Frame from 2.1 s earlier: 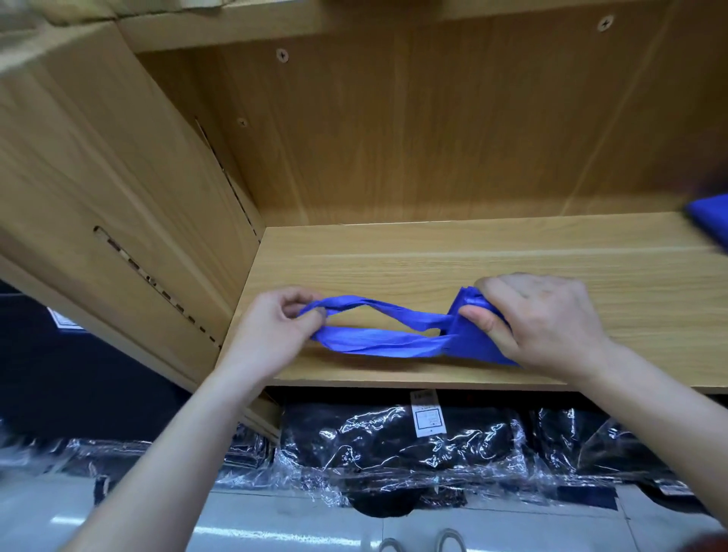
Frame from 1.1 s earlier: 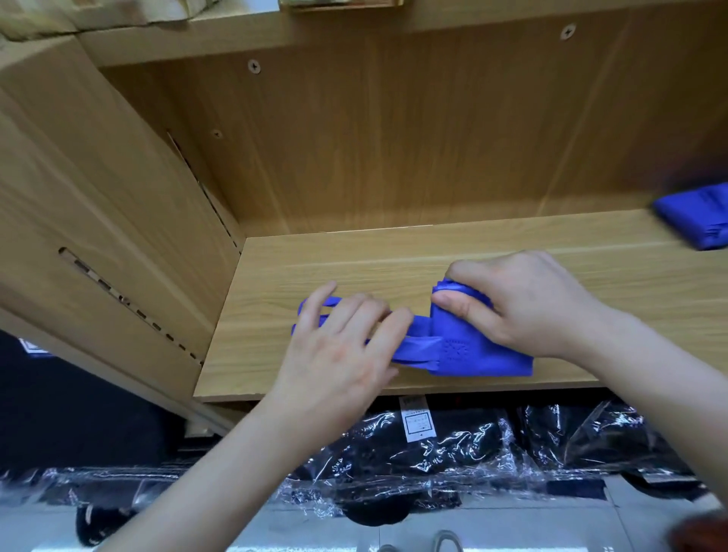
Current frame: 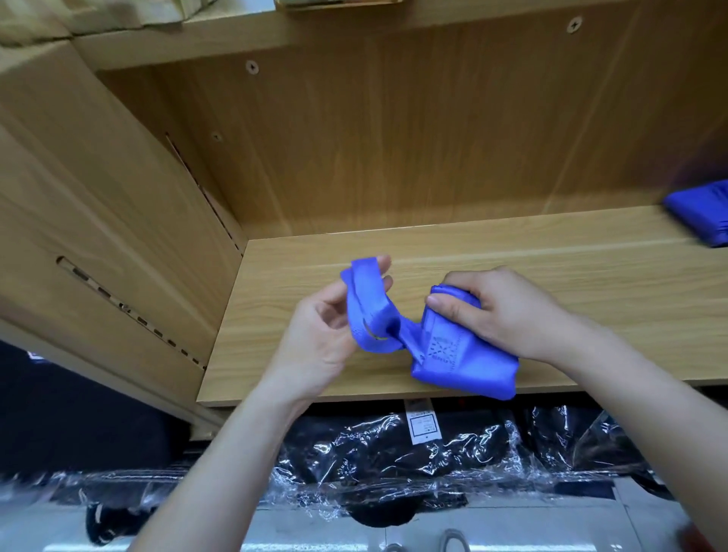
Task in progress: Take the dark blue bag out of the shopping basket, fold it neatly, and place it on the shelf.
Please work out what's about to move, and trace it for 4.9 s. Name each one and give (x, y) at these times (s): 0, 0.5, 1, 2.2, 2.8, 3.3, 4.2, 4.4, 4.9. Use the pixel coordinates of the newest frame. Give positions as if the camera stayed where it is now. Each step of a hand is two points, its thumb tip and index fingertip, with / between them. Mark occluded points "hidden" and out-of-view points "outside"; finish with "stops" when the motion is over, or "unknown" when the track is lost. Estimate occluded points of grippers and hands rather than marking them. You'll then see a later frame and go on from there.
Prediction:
dark blue folded tote bag: (462, 347) (432, 332) (409, 321) (408, 330) (454, 345) (470, 354) (436, 309) (426, 334) (398, 334)
left hand: (406, 323)/(400, 269) (408, 353)/(410, 319) (407, 322)/(372, 277) (383, 296)/(398, 317) (377, 361)/(373, 366) (349, 427)/(367, 451) (396, 387)/(422, 342) (402, 392)/(396, 361) (409, 349)/(391, 340)
right hand: (429, 299)/(457, 316) (417, 327)/(408, 295) (398, 306)/(404, 286) (370, 344)/(395, 323) (428, 329)/(429, 334) (433, 348)/(443, 337) (441, 319)/(415, 247) (431, 349)/(401, 317) (406, 334)/(377, 303)

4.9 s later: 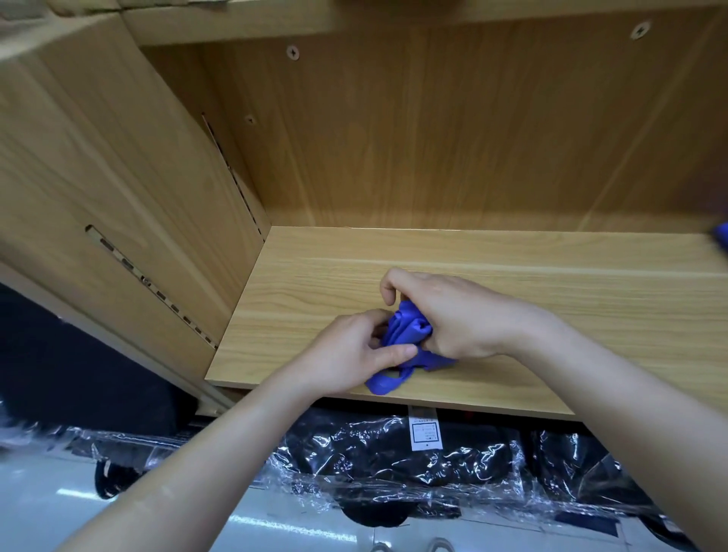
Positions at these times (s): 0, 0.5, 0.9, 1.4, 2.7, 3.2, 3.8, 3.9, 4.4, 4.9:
dark blue folded tote bag: (409, 339) (430, 328) (425, 329) (406, 334) (431, 345) (432, 345) (424, 333) (427, 329) (438, 345) (436, 339)
left hand: (419, 356)/(401, 344) (418, 339)/(399, 334) (412, 341)/(397, 322) (342, 380)/(341, 372) (395, 345)/(388, 322) (413, 336)/(398, 313) (384, 332)/(391, 285) (388, 336)/(406, 288) (419, 322)/(410, 248) (428, 330)/(418, 272)
right hand: (417, 340)/(391, 305) (424, 335)/(428, 280) (404, 337)/(413, 297) (397, 336)/(395, 308) (425, 352)/(408, 331) (431, 338)/(409, 314) (433, 332)/(418, 307) (438, 328)/(424, 303) (425, 341)/(432, 301) (448, 322)/(445, 282)

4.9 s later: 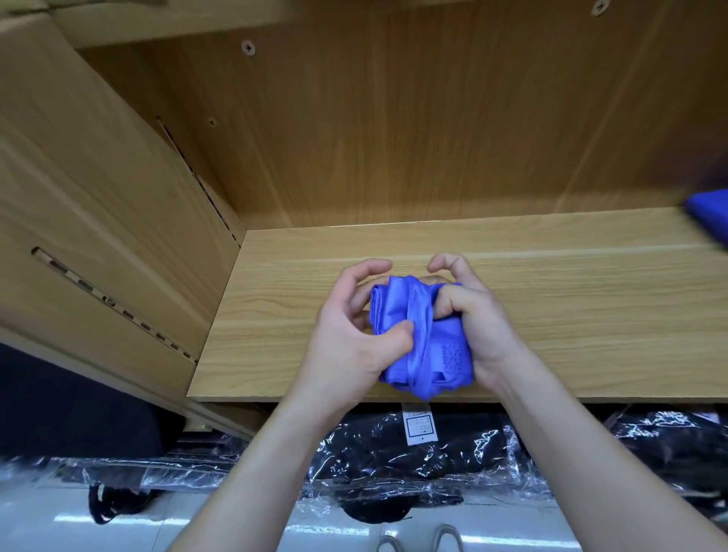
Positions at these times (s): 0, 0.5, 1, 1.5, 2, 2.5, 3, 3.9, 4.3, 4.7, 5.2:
dark blue folded tote bag: (421, 336) (402, 352) (394, 353) (402, 365) (414, 358) (416, 357) (404, 338) (398, 303) (413, 317) (409, 299) (397, 325)
left hand: (411, 328)/(397, 268) (399, 337)/(380, 275) (408, 341)/(392, 304) (413, 346)/(398, 318) (411, 334)/(388, 324) (406, 323)/(397, 317) (395, 353)/(390, 312) (409, 361)/(433, 316) (412, 376)/(398, 285) (433, 361)/(381, 326) (389, 288)/(370, 295)
right hand: (431, 317)/(426, 276) (394, 327)/(411, 285) (402, 334)/(406, 295) (424, 330)/(419, 323) (422, 320)/(420, 320) (421, 337)/(413, 322) (407, 348)/(405, 345) (426, 301)/(409, 316) (421, 331)/(401, 315) (415, 302)/(419, 299) (388, 332)/(392, 309)

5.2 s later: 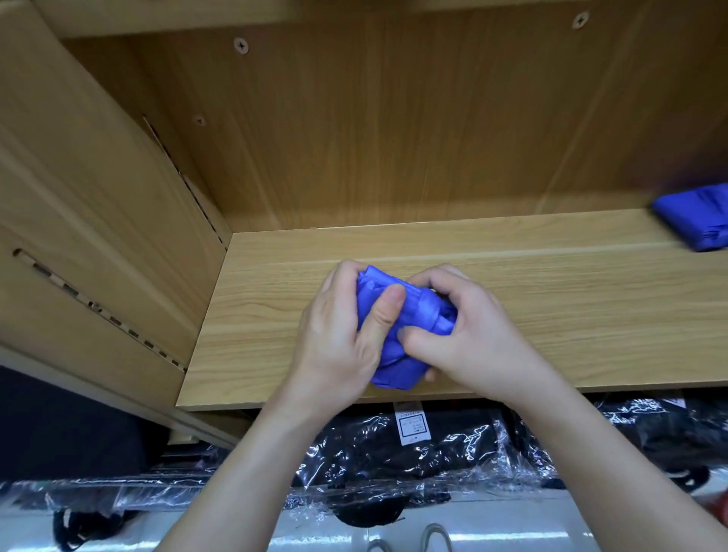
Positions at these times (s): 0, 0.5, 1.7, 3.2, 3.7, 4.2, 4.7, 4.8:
dark blue folded tote bag: (403, 323) (406, 329) (413, 311) (422, 301) (427, 320) (441, 336) (470, 333) (476, 339)
left hand: (395, 286)/(375, 294) (432, 306)/(404, 296) (385, 332)/(378, 325) (396, 304)/(397, 271) (427, 315)/(398, 294) (458, 361)/(433, 345) (462, 370)/(438, 374) (451, 366)/(431, 374)
right hand: (393, 331)/(397, 308) (410, 332)/(409, 301) (434, 298)/(440, 264) (457, 288)/(449, 262) (484, 293)/(458, 281) (487, 313)/(478, 289) (482, 334)/(506, 301) (491, 341)/(511, 308)

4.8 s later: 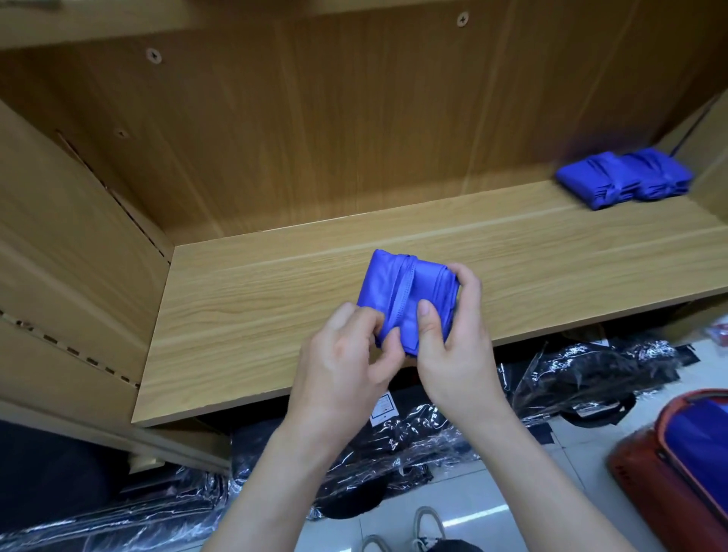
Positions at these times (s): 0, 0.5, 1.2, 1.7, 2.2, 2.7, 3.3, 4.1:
dark blue folded tote bag: (407, 298) (472, 301) outside outside (727, 197) outside hidden hidden
dark blue tote bag: (700, 446) (700, 446) (700, 446) (700, 446) (700, 446) (700, 446) (700, 446) outside
left hand: (391, 327)/(376, 339) (479, 294)/(442, 243) (699, 276)/(690, 279) (688, 236)/(674, 213) (702, 232)/(684, 195) outside outside outside
right hand: (423, 300)/(437, 270) (487, 297)/(490, 245) outside outside (726, 235)/outside outside outside outside

